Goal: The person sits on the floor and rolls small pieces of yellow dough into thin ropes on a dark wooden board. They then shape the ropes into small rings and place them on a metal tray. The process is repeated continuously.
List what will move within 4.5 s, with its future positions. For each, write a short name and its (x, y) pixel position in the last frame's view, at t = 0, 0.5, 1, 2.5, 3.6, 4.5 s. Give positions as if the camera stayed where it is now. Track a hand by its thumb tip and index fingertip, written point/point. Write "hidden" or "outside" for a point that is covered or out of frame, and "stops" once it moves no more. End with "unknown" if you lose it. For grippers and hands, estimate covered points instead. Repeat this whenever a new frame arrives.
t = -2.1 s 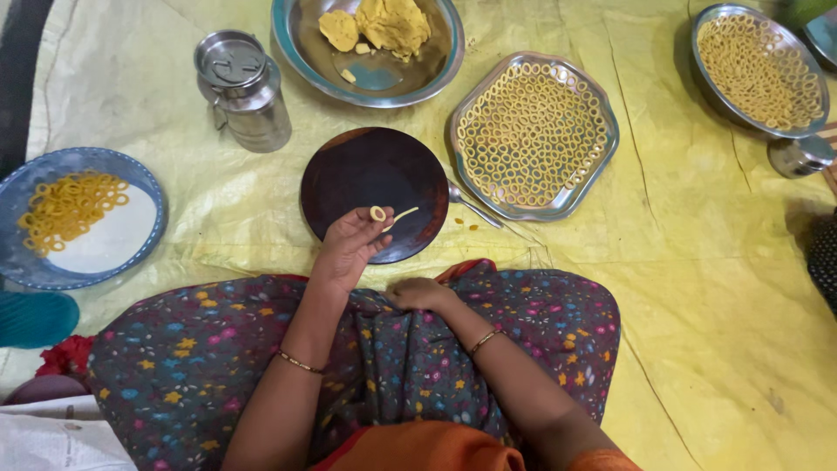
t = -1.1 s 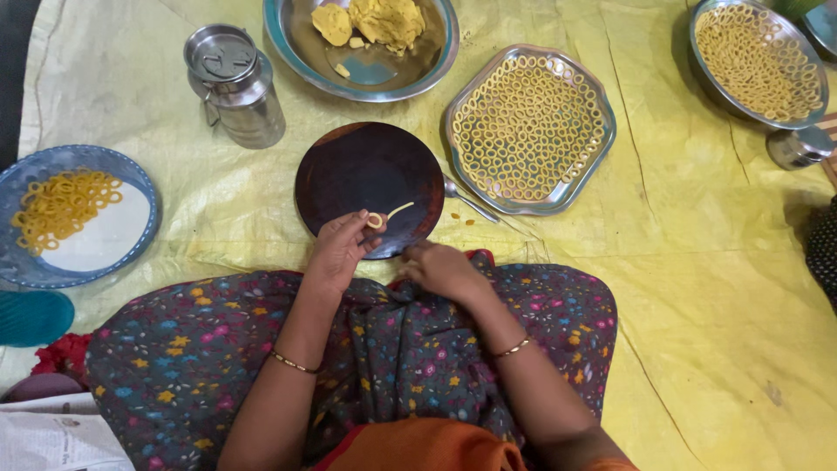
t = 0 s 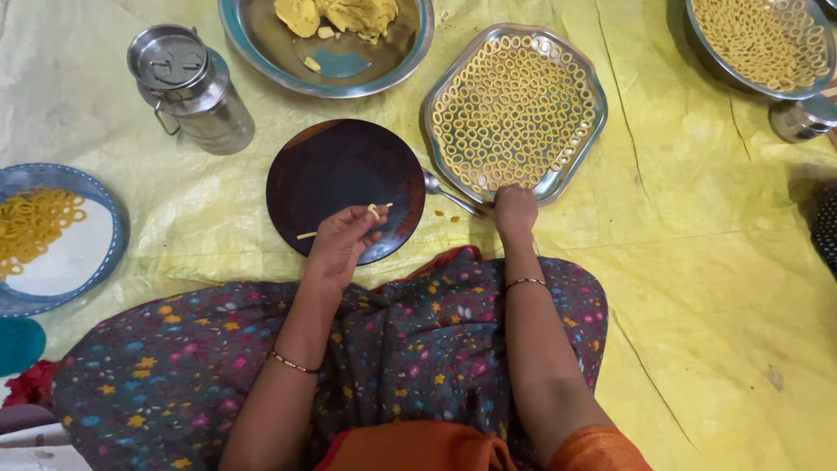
yellow dough ring: (374, 211) (374, 213) (375, 219) (411, 234) hidden hidden
hexagonal steel tray of dough rings: (515, 115) (515, 124) (508, 139) stops
left hand: (369, 215)/(374, 213) (370, 219)/(372, 214) (366, 219)/(371, 218) (401, 231)/(408, 234) (473, 210)/(472, 210) (398, 212)/(398, 200)
right hand: (484, 204)/(500, 202) (481, 202)/(480, 202) (434, 209)/(435, 186) (487, 191)/(493, 166) (576, 167)/(574, 160) (524, 173)/(526, 162)

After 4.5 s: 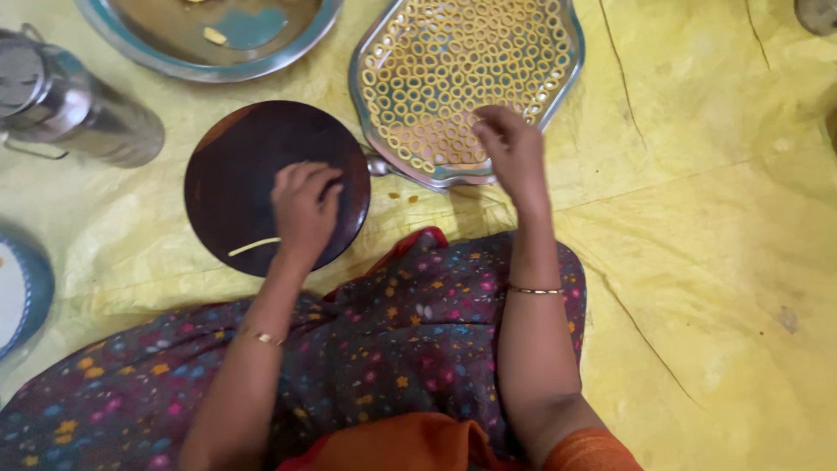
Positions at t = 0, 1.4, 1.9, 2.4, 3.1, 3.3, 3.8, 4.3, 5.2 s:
thin yellow dough rope: (271, 241) (283, 225) (275, 205) (292, 233) (295, 232) (299, 238) (295, 212) stops
left hand: (337, 190)/(335, 176) (272, 232)/(244, 206) (329, 169)/(291, 125) (343, 245)/(317, 192) (334, 234)/(306, 183) (317, 252)/(287, 201) (296, 205)/(267, 157) (295, 195)/(260, 151) (335, 182)/(300, 137)
right hand: (477, 127)/(480, 112) (356, 174)/(356, 164) (368, 161)/(368, 152) (367, 164)/(369, 154) (366, 167)/(368, 159) (366, 167)/(369, 158) (362, 169)/(364, 161) (363, 173)/(366, 166) (362, 174)/(365, 168)

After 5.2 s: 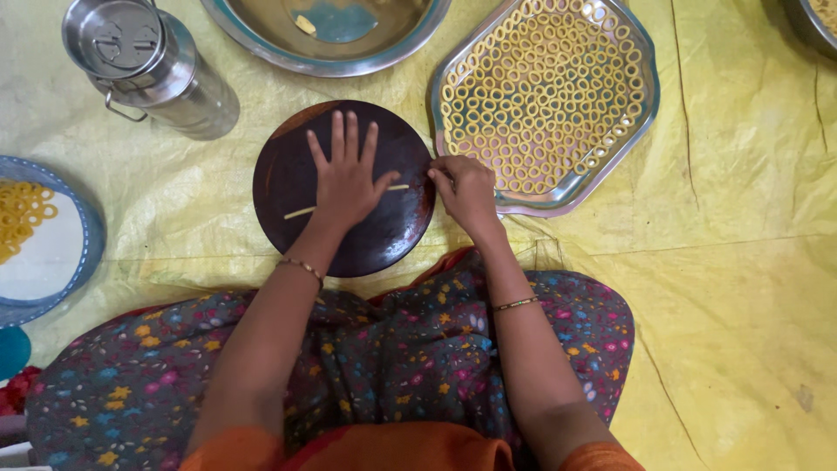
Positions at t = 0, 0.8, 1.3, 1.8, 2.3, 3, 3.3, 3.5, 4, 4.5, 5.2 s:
thin yellow dough rope: (345, 200) (346, 200) (353, 212) (357, 223) (343, 200) (349, 195) (354, 234) (357, 236) (348, 192) (351, 208) (355, 228)
left hand: (398, 174)/(372, 123) (416, 167)/(393, 116) (434, 204)/(425, 151) (441, 245)/(440, 192) (433, 172)/(417, 118) (402, 153)/(374, 104) (427, 250)/(419, 196) (428, 255)/(420, 200) (396, 176)/(374, 124) (397, 211)/(376, 159) (388, 253)/(378, 197)

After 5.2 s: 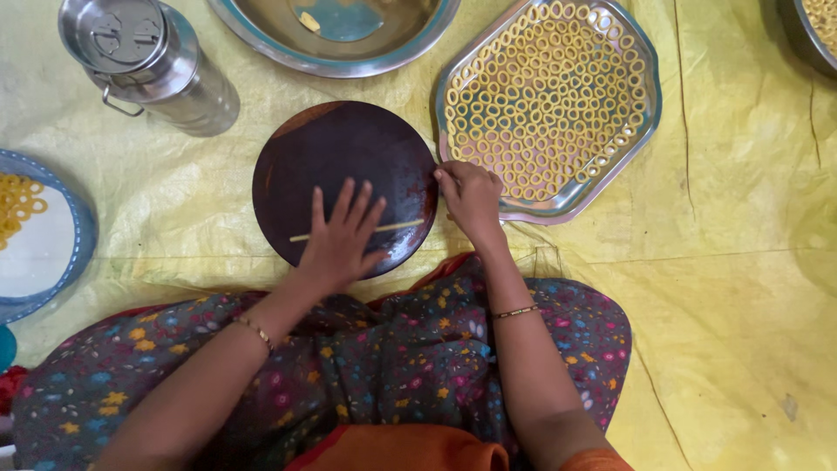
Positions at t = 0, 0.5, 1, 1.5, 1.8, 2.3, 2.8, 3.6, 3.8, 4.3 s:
thin yellow dough rope: (357, 230) (351, 198) (348, 205) (347, 202) (351, 222) (349, 208) (349, 191) (353, 217) (348, 212) (355, 207)
left hand: (389, 255)/(381, 199) (356, 200)/(342, 145) (359, 210)/(341, 156) (400, 206)/(387, 151) (401, 248)/(394, 194) (403, 212)/(388, 158) (403, 164)/(380, 112) (431, 226)/(420, 172) (417, 178)/(392, 130) (353, 208)/(351, 185)
right hand: (439, 172)/(441, 171) (440, 174)/(443, 172) (439, 174)/(441, 173) (440, 174)/(442, 175) (437, 174)/(439, 171) (436, 174)/(439, 171) (438, 172)/(440, 169) (442, 173)/(443, 170) (433, 182)/(432, 175) (417, 198)/(416, 193)

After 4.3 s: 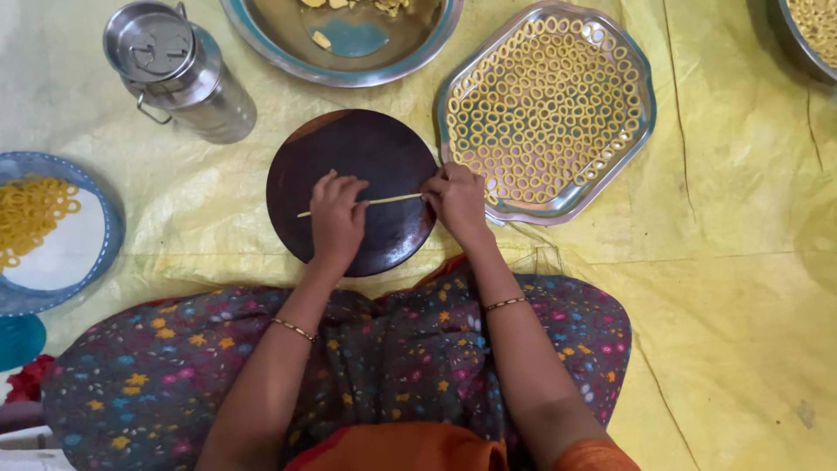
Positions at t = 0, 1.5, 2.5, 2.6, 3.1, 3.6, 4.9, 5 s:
thin yellow dough rope: (368, 203) (374, 199) (380, 200) (378, 199) (379, 200) (388, 196) stops
left hand: (365, 204)/(363, 182) (397, 194)/(401, 193) (391, 197)/(392, 199) (387, 199)/(384, 193) (400, 193)/(401, 188) (395, 192)/(400, 196) (377, 193)/(387, 195) (386, 192)/(394, 194)
right hand: (425, 195)/(424, 189) (406, 192)/(410, 180) (405, 198)/(402, 191) (408, 190)/(405, 182) (411, 187)/(406, 171) (409, 193)/(407, 173) (505, 166)/(503, 156) (537, 168)/(537, 158)

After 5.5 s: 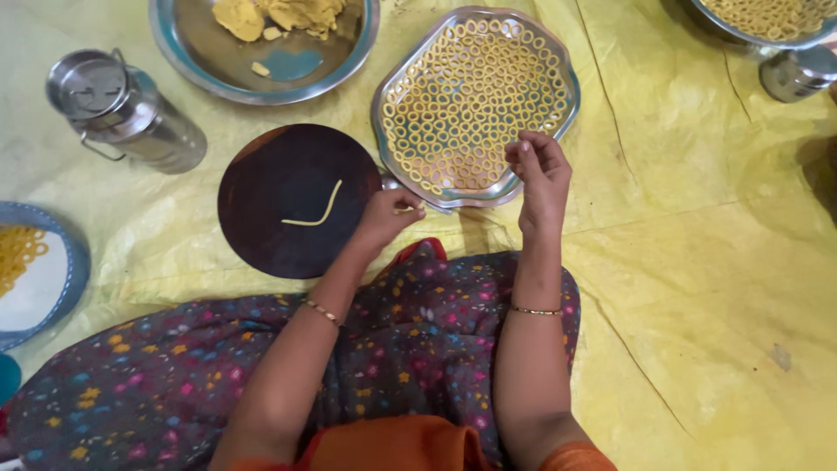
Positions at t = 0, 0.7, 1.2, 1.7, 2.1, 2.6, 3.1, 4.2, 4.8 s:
thin yellow dough rope: (323, 218) (323, 218) (323, 218) (323, 218) (315, 215) (349, 202) (348, 205) (348, 181) (349, 188)
left hand: (424, 214)/(419, 209) (447, 199)/(448, 197) (449, 195)/(450, 194) (392, 189)/(387, 179) (337, 188)/(326, 184) (352, 196)/(355, 196) (342, 191)/(357, 202) (336, 185)/(341, 189) (349, 189)/(354, 188)
right hand: (522, 144)/(521, 137) (528, 134)/(525, 129) (521, 136)/(516, 129) (494, 139)/(491, 132) (391, 177)/(390, 166) (359, 202)/(351, 174) (361, 196)/(356, 186) (376, 183)/(369, 176) (362, 187)/(358, 165)

